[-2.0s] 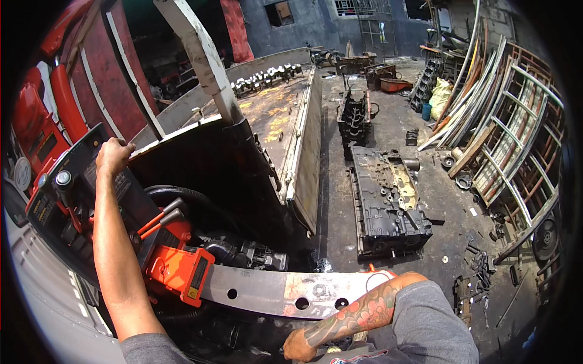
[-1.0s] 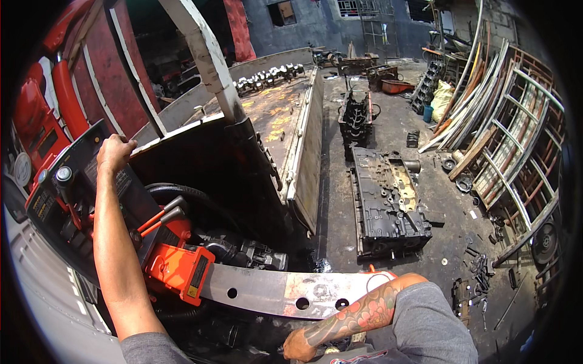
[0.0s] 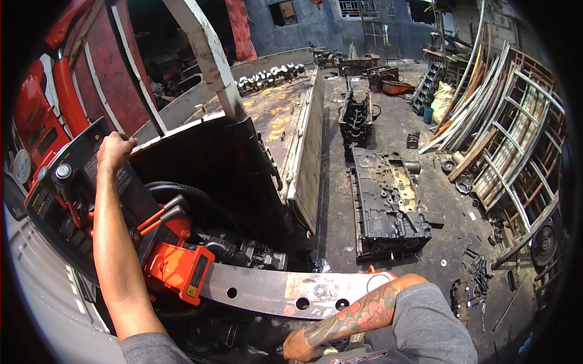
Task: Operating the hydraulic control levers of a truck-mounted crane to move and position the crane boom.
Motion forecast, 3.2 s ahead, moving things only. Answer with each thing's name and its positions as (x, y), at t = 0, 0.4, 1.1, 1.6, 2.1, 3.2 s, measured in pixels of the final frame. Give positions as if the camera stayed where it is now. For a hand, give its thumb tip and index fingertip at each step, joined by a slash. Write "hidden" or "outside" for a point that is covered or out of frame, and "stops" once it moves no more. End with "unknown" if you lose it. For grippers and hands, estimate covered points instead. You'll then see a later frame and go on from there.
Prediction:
right hand: (320, 349)/(313, 348) (320, 349)/(313, 350) (320, 349)/(311, 352) (319, 350)/(310, 354) (318, 350)/(309, 356) (306, 359)/(300, 356)

